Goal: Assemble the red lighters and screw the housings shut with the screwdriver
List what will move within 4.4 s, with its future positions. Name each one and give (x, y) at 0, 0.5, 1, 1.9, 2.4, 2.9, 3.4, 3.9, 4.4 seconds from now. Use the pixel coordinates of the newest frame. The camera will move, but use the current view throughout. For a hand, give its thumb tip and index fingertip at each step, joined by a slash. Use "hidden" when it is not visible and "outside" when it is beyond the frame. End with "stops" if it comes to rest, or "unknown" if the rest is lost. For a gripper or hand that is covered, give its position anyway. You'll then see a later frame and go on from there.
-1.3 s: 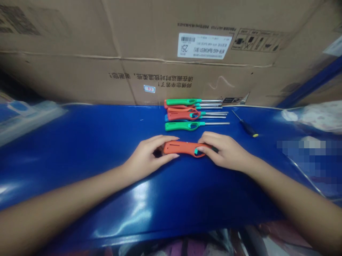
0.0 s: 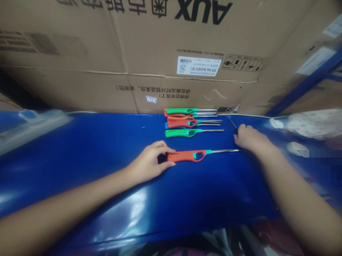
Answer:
orange-red lighter: (190, 156) (186, 158) (183, 159) (195, 166) (195, 166) (195, 165) (195, 165) (196, 166) (193, 166)
black and yellow screwdriver: (237, 129) (179, 127) (152, 134) (203, 139) (202, 140) (202, 139) (203, 139) (207, 143) (208, 146)
left hand: (175, 163)/(177, 153) (175, 165)/(176, 154) (174, 167)/(178, 156) (182, 178)/(183, 162) (181, 169)/(182, 160) (180, 164)/(181, 163) (179, 164)/(182, 163) (179, 164)/(180, 164) (180, 165)/(180, 166)
right hand: (234, 135)/(239, 131) (186, 130)/(181, 122) (159, 134)/(153, 132) (213, 117)/(207, 130) (210, 120)/(204, 132) (209, 122)/(204, 133) (212, 121)/(204, 132) (213, 130)/(206, 136) (199, 153)/(210, 121)

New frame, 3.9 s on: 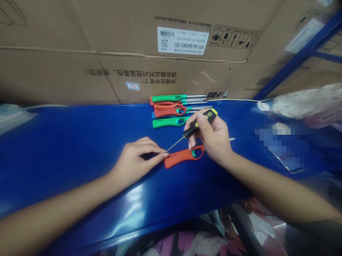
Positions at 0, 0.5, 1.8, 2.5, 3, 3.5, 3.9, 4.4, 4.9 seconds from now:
black and yellow screwdriver: (192, 129) (194, 133) (184, 140) (169, 132) (169, 138) (171, 138) (170, 135) (169, 140) (170, 137)
left hand: (168, 155)/(169, 155) (168, 157)/(168, 157) (170, 168)/(176, 155) stops
right hand: (200, 114)/(194, 122) (185, 142)/(197, 104) (179, 154)/(187, 119) (174, 133)/(161, 112) (173, 135)/(166, 126) (174, 139)/(165, 121) (178, 132)/(165, 110) (175, 139)/(162, 124) (173, 140)/(161, 114)

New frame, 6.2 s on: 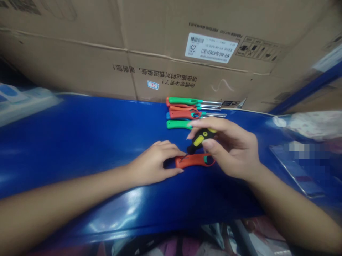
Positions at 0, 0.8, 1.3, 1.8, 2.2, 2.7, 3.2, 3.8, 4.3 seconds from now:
orange-red lighter: (196, 160) (197, 161) (209, 160) (222, 157) (215, 154) (213, 154) (207, 159) (226, 156) (229, 159)
black and yellow screwdriver: (197, 142) (203, 142) (209, 143) (226, 134) (219, 134) (217, 135) (212, 138) (269, 103) (243, 123)
left hand: (183, 171)/(187, 159) (183, 171)/(188, 160) (186, 168)/(190, 157) (196, 162)/(201, 153) (196, 163)/(199, 154) (195, 163)/(199, 154) (196, 161)/(201, 157) (190, 160)/(199, 150) (196, 158)/(198, 151)
right hand: (203, 142)/(191, 123) (195, 151)/(192, 127) (210, 141)/(195, 126) (223, 132)/(210, 121) (219, 134)/(207, 124) (218, 136)/(203, 122) (209, 140)/(199, 134) (258, 106)/(256, 104) (245, 132)/(239, 128)

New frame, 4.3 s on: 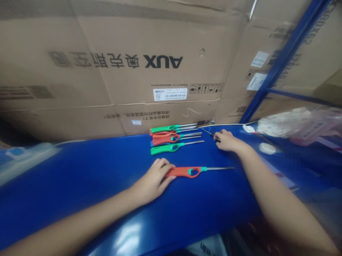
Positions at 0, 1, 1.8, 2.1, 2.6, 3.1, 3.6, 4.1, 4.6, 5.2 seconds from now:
orange-red lighter: (184, 172) (167, 125) (163, 129) stops
black and yellow screwdriver: (215, 137) (216, 137) (216, 137) (216, 137) (216, 137) (216, 137) (216, 137) (213, 135) (212, 136) (212, 121)
green lighter: (168, 148) (168, 148) (174, 168) (174, 168) (171, 182) (177, 201) (185, 190) (185, 179) (183, 180) (181, 180)
red lighter: (168, 140) (168, 140) (178, 155) (181, 154) (174, 163) (177, 169) (180, 167) (183, 165) (168, 171) (168, 171)
blue lighter: (151, 144) hidden hidden hidden (174, 153) (178, 158) (169, 160) stops
orange lighter: (165, 136) hidden hidden hidden (152, 152) (156, 153) (168, 152) stops
orange lighter: hidden hidden hidden hidden hidden (159, 146) (168, 145) stops
red lighter: hidden hidden (151, 146) (153, 141) (163, 139) stops
green lighter: (166, 129) (166, 129) (169, 137) (168, 132) stops
left hand: (175, 177)/(177, 171) (169, 131)/(167, 125) (188, 157)/(175, 134) (188, 150)/(173, 130) (183, 169)/(175, 142) (187, 172)/(178, 146) (185, 201)/(195, 180) (188, 188)/(192, 168) (177, 191)/(172, 160) (173, 188)/(176, 170)
right hand: (219, 144)/(214, 141) (188, 145)/(181, 136) (182, 151)/(179, 139) (184, 147)/(179, 138) (180, 160)/(177, 143) (180, 165)/(181, 145) (185, 149)/(183, 140) (215, 138)/(216, 137) (213, 140)/(214, 138) (210, 117)/(211, 120)

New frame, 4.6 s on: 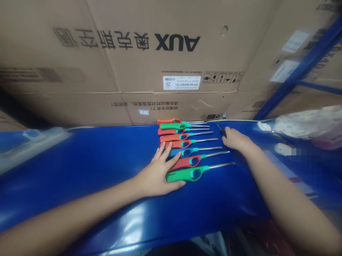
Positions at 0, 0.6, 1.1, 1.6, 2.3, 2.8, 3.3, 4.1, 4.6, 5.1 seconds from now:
black and yellow screwdriver: (223, 132) (227, 116) (161, 155) (157, 159) (152, 163) (143, 163) (152, 161) (156, 158) (155, 161) hidden
green lighter: (189, 174) (188, 175) (185, 177) (181, 177) (178, 179) (172, 181) (179, 178) (171, 180) stops
left hand: (183, 186)/(179, 153) (180, 182)/(183, 165) (169, 186)/(174, 175) (170, 186)/(175, 175) (169, 186)/(174, 175) (168, 188)/(174, 176) (169, 187)/(173, 176) (169, 185)/(172, 179) stops
right hand: (224, 136)/(224, 134) (225, 111)/(225, 114) (164, 150)/(171, 134) (165, 161)/(168, 144) (157, 164)/(158, 156) (151, 165)/(156, 159) (157, 158)/(157, 149) (157, 160)/(158, 144) (158, 162)/(153, 142) unknown

